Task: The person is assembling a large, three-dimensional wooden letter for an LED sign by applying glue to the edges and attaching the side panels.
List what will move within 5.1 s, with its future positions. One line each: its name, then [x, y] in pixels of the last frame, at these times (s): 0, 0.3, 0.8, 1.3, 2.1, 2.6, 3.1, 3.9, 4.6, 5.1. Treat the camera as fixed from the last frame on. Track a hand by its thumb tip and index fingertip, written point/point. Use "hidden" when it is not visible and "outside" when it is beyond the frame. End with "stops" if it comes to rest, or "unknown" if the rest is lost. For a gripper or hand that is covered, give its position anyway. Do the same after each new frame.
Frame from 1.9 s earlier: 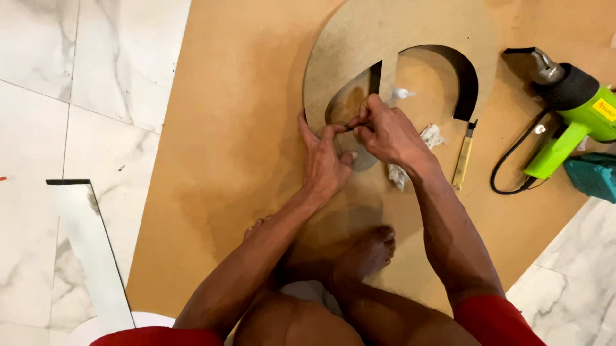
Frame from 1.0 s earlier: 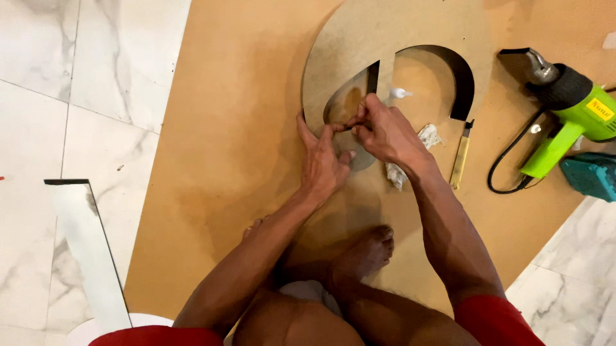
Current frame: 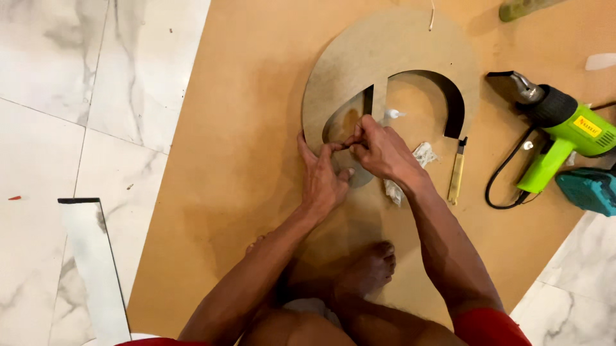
large wooden letter e: [381, 77] [381, 77] [379, 76] [379, 78] [335, 83] [333, 86] [334, 85] [269, 141] [278, 146] [294, 147]
small white glue bottle: [394, 113] [394, 113] [394, 113] [394, 113] [394, 113] [394, 113] [394, 113] [394, 113] [435, 89] [433, 91]
left hand: [351, 170]/[340, 148] [350, 171]/[339, 150] [351, 172]/[335, 136] [335, 116]/[286, 68] [306, 141]/[263, 100] [303, 140]/[263, 102] [309, 142]/[263, 96] [244, 106]/[170, 77] [246, 100]/[195, 96] [245, 120]/[193, 105]
right hand: [353, 152]/[355, 139] [352, 151]/[355, 138] [376, 147]/[390, 142] [368, 145]/[384, 125] [347, 139]/[358, 120] [342, 135]/[351, 119] [345, 138]/[353, 117] [358, 137]/[361, 129] [422, 91]/[436, 81] [384, 130]/[387, 123]

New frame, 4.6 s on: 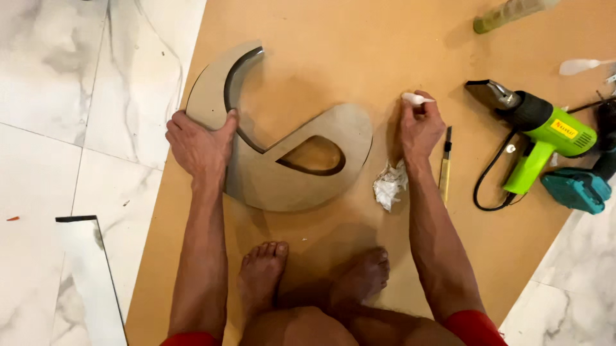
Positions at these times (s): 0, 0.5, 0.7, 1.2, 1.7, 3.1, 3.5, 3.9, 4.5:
large wooden letter e: [268, 159] [282, 159] [280, 161] [292, 162] [314, 161] [313, 162] [310, 165] [306, 166] [312, 159]
left hand: [234, 117]/[186, 115] [233, 136]/[183, 124] [271, 214]/[261, 151] [280, 216]/[284, 155] [305, 215]/[305, 157] [302, 216]/[300, 159] [300, 211]/[299, 161] [292, 219]/[285, 160] [275, 213]/[270, 161]
right hand: [403, 101]/[415, 92] [367, 140]/[369, 133] [298, 207]/[298, 157] [334, 202]/[321, 153] [331, 148]/[315, 136] [323, 146]/[311, 146] [321, 169]/[306, 158] [306, 171]/[305, 160] [312, 214]/[298, 161]

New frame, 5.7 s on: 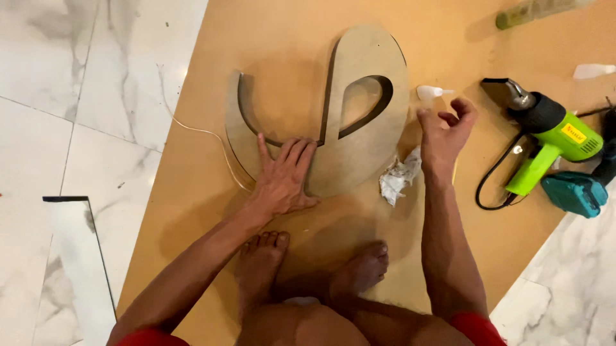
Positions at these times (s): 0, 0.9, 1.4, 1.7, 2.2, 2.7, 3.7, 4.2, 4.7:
small white glue bottle: [431, 92] [382, 113] [365, 113] [388, 118] [396, 122] [396, 122] [367, 116] [367, 120] [359, 116]
left hand: [317, 200]/[316, 141] [319, 196]/[316, 142] [340, 151]/[323, 117] [350, 111]/[329, 77] [346, 74]/[337, 37] [321, 166]/[321, 145] [315, 199]/[314, 145] stops
right hand: [419, 112]/[459, 100] [366, 123]/[370, 104] [349, 122]/[351, 111] [378, 117]/[380, 106] [386, 121]/[386, 116] [381, 122]/[385, 111] [374, 120]/[370, 112] [369, 115]/[364, 112] [353, 106]/[352, 112]

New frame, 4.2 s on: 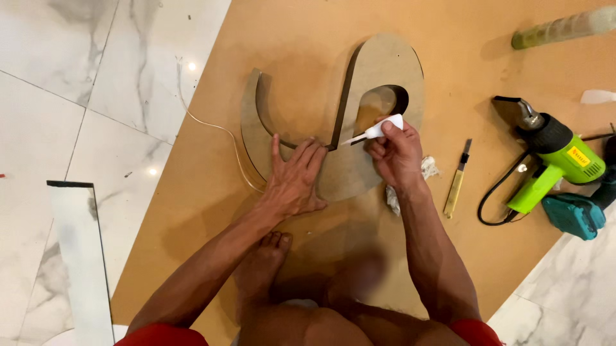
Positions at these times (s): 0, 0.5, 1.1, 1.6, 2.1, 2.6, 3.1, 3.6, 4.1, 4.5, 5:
small white glue bottle: [382, 128] [374, 123] [366, 122] [366, 122] [365, 124] [381, 119] [348, 144] [346, 141] stops
right hand: [385, 123]/[379, 119] [370, 113]/[367, 119] [359, 116]/[362, 124] [357, 115]/[362, 124] [357, 116]/[361, 125] [371, 131]/[386, 117] [340, 155]/[333, 140] [339, 154]/[330, 143] [337, 154]/[331, 143] [342, 144]/[335, 133] [339, 144]/[335, 133]

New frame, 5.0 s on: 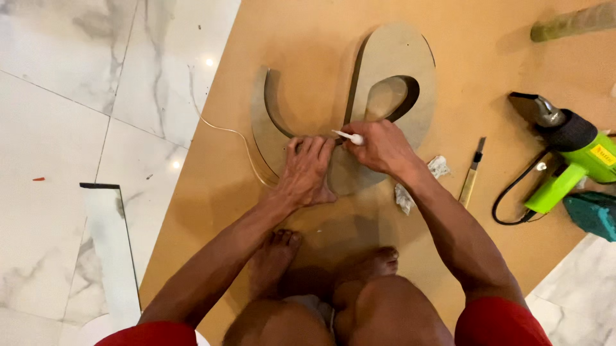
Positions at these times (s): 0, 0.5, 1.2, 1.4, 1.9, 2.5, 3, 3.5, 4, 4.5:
right hand: [346, 146]/[343, 135] [346, 146]/[343, 134] [346, 144]/[343, 134] [346, 145]/[343, 135] [347, 143]/[343, 134] [347, 145]/[343, 136] [347, 144]/[345, 137] [346, 144]/[341, 133] [348, 145]/[335, 119] [348, 145]/[334, 119]

